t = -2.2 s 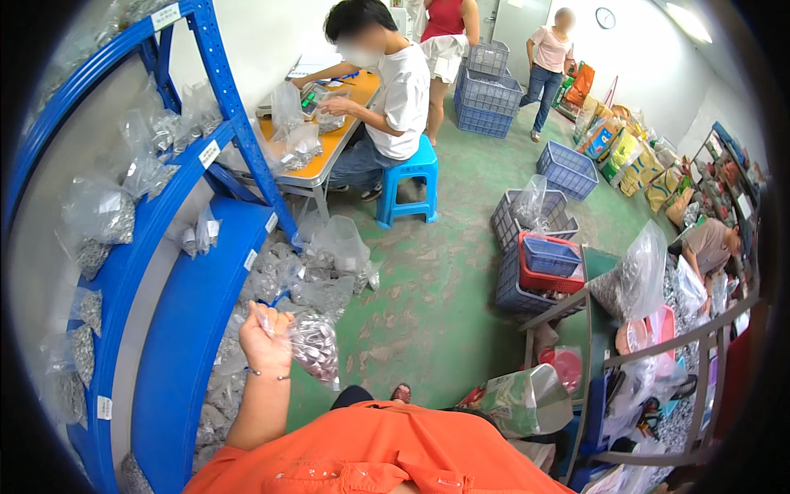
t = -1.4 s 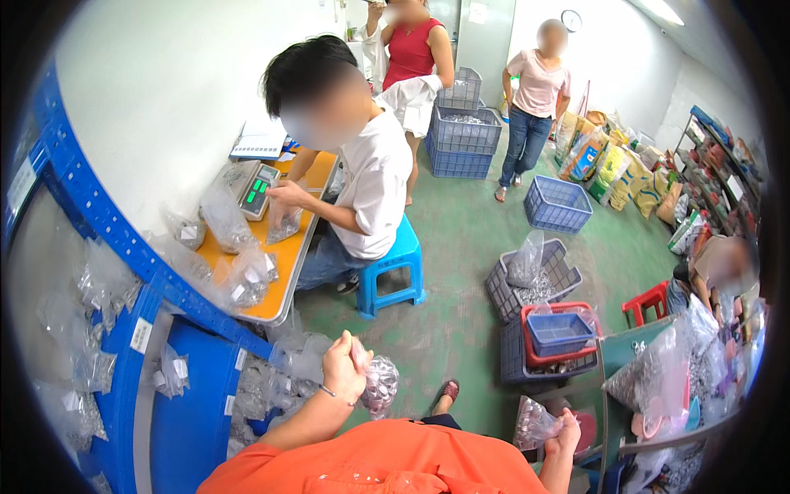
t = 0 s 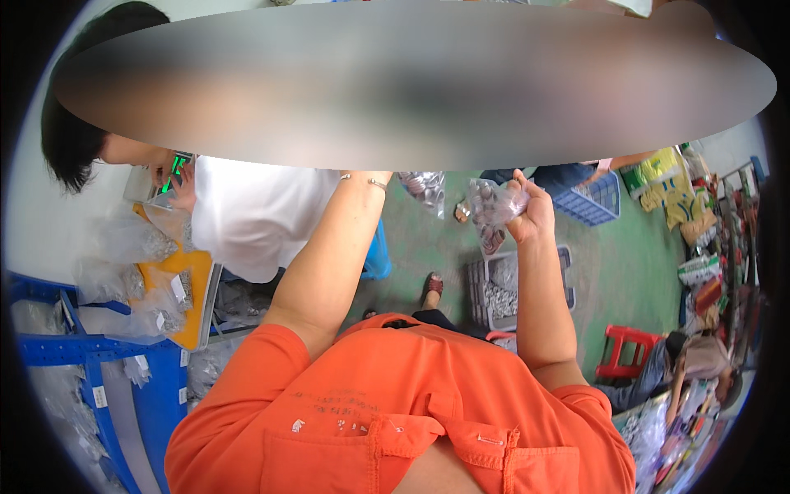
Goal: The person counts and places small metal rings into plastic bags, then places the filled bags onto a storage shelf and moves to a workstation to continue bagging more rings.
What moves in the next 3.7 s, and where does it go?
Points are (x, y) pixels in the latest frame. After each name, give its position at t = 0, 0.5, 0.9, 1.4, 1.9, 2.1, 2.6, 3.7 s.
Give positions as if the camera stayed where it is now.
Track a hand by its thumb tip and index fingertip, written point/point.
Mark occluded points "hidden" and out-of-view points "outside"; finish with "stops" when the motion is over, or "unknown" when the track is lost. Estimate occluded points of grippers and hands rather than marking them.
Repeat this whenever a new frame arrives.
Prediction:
fuller clear bag of metal rings: (423, 188) (425, 123) (419, 117) (404, 215) (414, 263) (403, 280) (336, 428) (212, 493)
less full clear bag of metal rings: (492, 210) (494, 146) (477, 131) (449, 152) (432, 209) (427, 260) (374, 390) (199, 493)
left hand: (360, 133)/(356, 139) (369, 108)/(370, 116) (363, 101)/(368, 107) (355, 189)/(362, 195) (356, 269)/(374, 269) (357, 285)/(368, 287) (311, 407)/(323, 397) outside/(201, 475)
right hand: (523, 175)/(515, 169) (507, 113)/(500, 111) (488, 102)/(482, 102) (453, 119)/(447, 121) (417, 187)/(413, 194) (415, 244)/(404, 246) (335, 391)/(330, 390) (178, 487)/(160, 484)

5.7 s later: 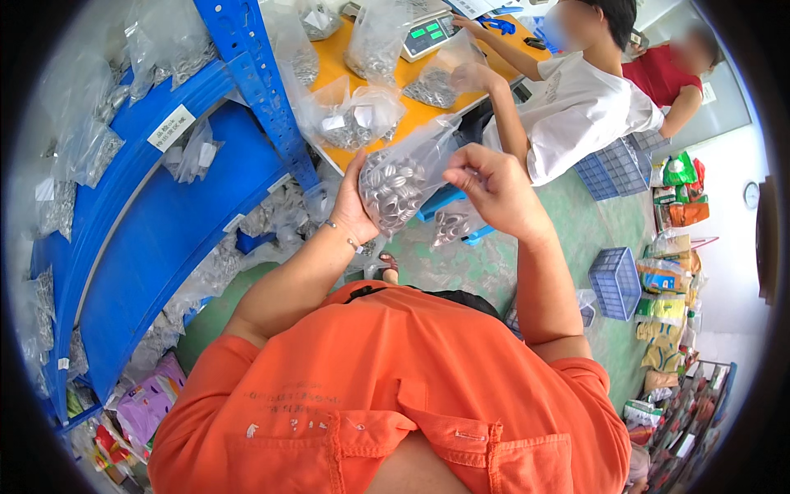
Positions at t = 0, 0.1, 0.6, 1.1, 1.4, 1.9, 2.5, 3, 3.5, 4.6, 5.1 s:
fuller clear bag of metal rings: (395, 185) (393, 181) (383, 165) (390, 167) (371, 187) (378, 182) (441, 229) (438, 285) (470, 336) (630, 297) (629, 262)
less full clear bag of metal rings: (456, 222) (475, 199) (490, 140) (449, 149) (372, 160) (347, 170) (397, 258) (453, 317) (488, 353) (633, 313) hidden
left hand: (360, 149)/(403, 154) (360, 148)/(401, 150) (365, 148)/(391, 145) (365, 149)/(398, 138) (357, 160)/(389, 152) (362, 157)/(392, 155) (438, 191)/(438, 191) (437, 289)/(473, 242) (476, 328)/(491, 323) (627, 295)/(633, 289) (627, 260)/(620, 260)
right hand: (460, 164)/(460, 157) (521, 99)/(517, 102) (547, 89)/(538, 86) (496, 88)/(490, 85) (398, 158)/(382, 131) (420, 118)/(420, 132) (469, 179)/(471, 190) (462, 265)/(462, 271) (504, 319)/(500, 325) (642, 298)/(638, 304) (646, 257)/(644, 262)

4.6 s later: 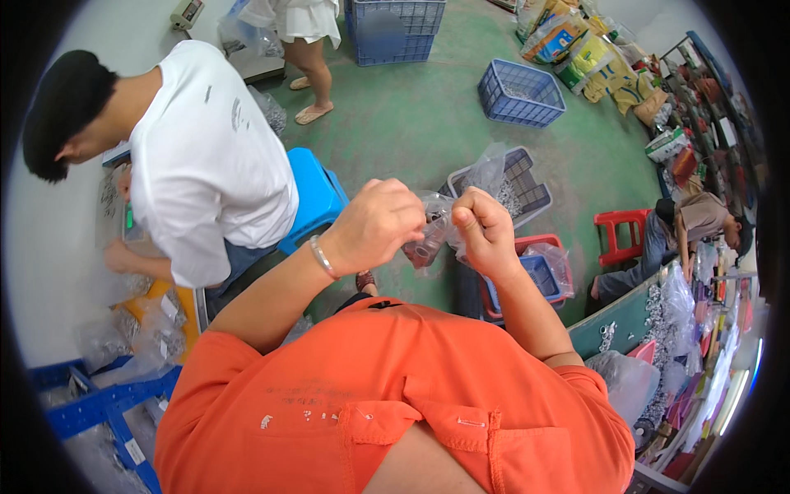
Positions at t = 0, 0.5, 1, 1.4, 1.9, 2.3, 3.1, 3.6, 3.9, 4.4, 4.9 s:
fuller clear bag of metal rings: (426, 237) (408, 164) (426, 69) (404, 43) (350, 14) (336, 9) outside stops
small ridged metal ring: hidden hidden (418, 60) (400, 31) (350, 0) outside outside stops
left hand: (419, 238)/(415, 226) (414, 153)/(403, 167) (415, 67)/(416, 60) (397, 36)/(396, 25) outside (335, 2)/outside outside stops
right hand: (454, 207)/(460, 217) (420, 129)/(428, 135) (438, 59)/(444, 68) (406, 31)/(413, 36) (356, 8)/(361, 10) (343, 1)/(348, 4) outside stops

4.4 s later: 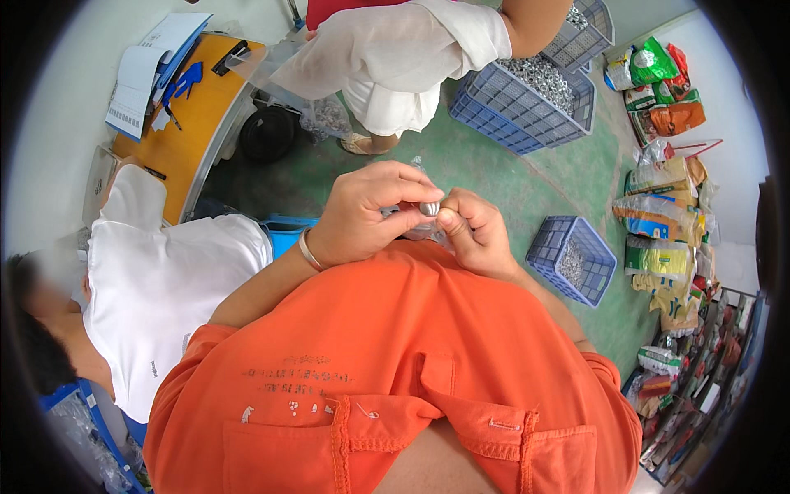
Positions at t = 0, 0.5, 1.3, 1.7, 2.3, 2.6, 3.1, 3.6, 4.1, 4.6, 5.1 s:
fuller clear bag of metal rings: (421, 231) (424, 230) (414, 208) (414, 211) (412, 209) (412, 212) (412, 210) (414, 212) (412, 203) (302, 175) (230, 152)
less full clear bag of metal rings: hidden hidden hidden hidden hidden hidden hidden (442, 238) (461, 240) (397, 153) (340, 116)
small ridged metal ring: (430, 207) (430, 208) (405, 131) (286, 19) (260, 18) (259, 19) (279, 31) hidden hidden hidden hidden
left hand: (426, 213)/(434, 196) (425, 219)/(438, 197) (390, 136)/(397, 122) (282, 26)/(281, 22) (258, 21)/(256, 21) (256, 22)/(254, 20) (268, 25)/(289, 13) (400, 216)/(404, 208) (387, 192)/(380, 178) (264, 125)/(272, 137) (152, 132)/(171, 138)
right hand: (438, 214)/(439, 223) (439, 211)/(439, 221) (445, 217)/(447, 229) (455, 217)/(458, 231) (453, 213)/(457, 228) (450, 213)/(453, 227) (456, 212)/(458, 227) (439, 210)/(443, 223) (451, 170)/(449, 189) (468, 18)/(443, 34) outside

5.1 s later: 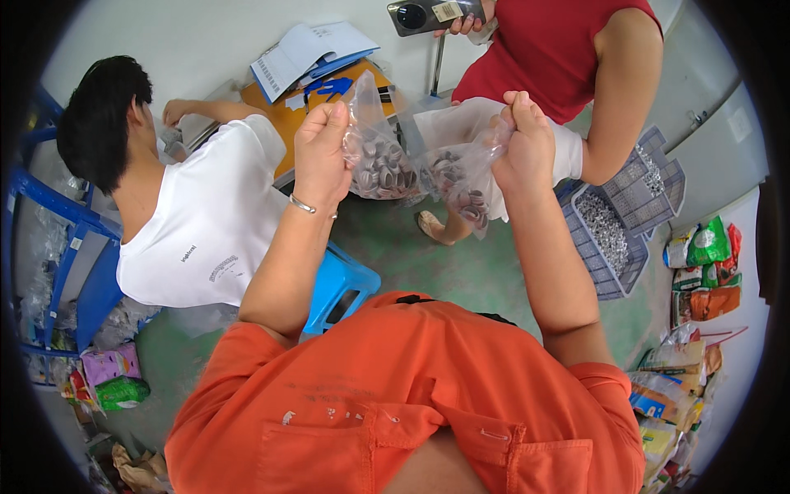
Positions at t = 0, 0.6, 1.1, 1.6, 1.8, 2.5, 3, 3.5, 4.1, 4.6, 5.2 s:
fuller clear bag of metal rings: (379, 158) (379, 167) (371, 177) (382, 194) (379, 191) (425, 197) (415, 294) (361, 376) (240, 437) (214, 452) (171, 439)
less full clear bag of metal rings: (457, 182) (455, 168) (453, 95) (406, 97) (411, 87) (473, 108) (456, 267) (375, 346) (238, 409) hidden hidden
left hand: (340, 105)/(347, 119) (352, 112)/(355, 125) (368, 129)/(363, 143) (386, 143)/(374, 149) (384, 145)/(377, 146) (409, 147)/(388, 100) (402, 242)/(384, 189) (357, 352)/(346, 346) (261, 421)/(258, 431) (210, 453)/(215, 465) (162, 438)/(164, 448)
right hand: (524, 92)/(509, 97) (489, 80)/(478, 94) outside outside outside (515, 0)/(502, 8) (415, 234)/(389, 216) (361, 334)/(360, 335) (256, 413)/(253, 417) (211, 451)/(198, 453) (160, 435)/(156, 434)

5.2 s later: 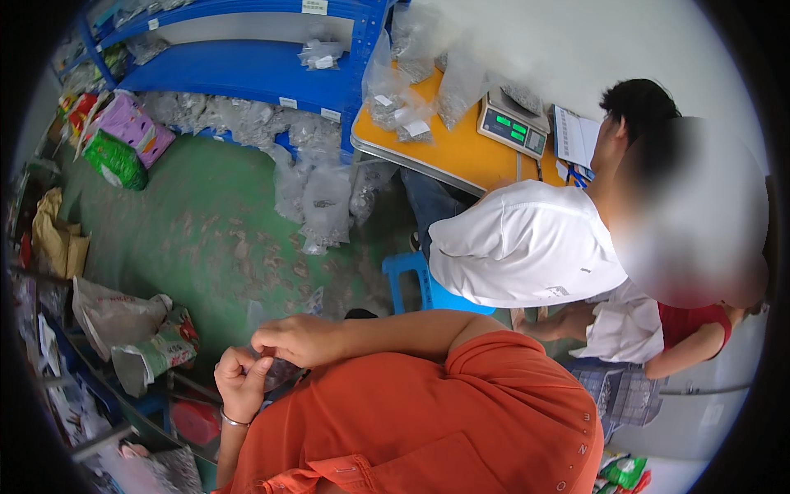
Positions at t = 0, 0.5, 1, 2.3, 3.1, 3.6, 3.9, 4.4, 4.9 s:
fuller clear bag of metal rings: (279, 364) (216, 250) (168, 146) outside outside stops
less full clear bag of metal rings: hidden hidden (204, 158) outside outside outside outside outside outside
left hand: (269, 358)/(252, 370) (210, 241)/(195, 241) (157, 164)/(150, 158) outside outside outside outside outside outside
right hand: (275, 355)/(266, 349) (214, 235)/(214, 231) (174, 119)/(174, 120) outside outside outside outside outside outside

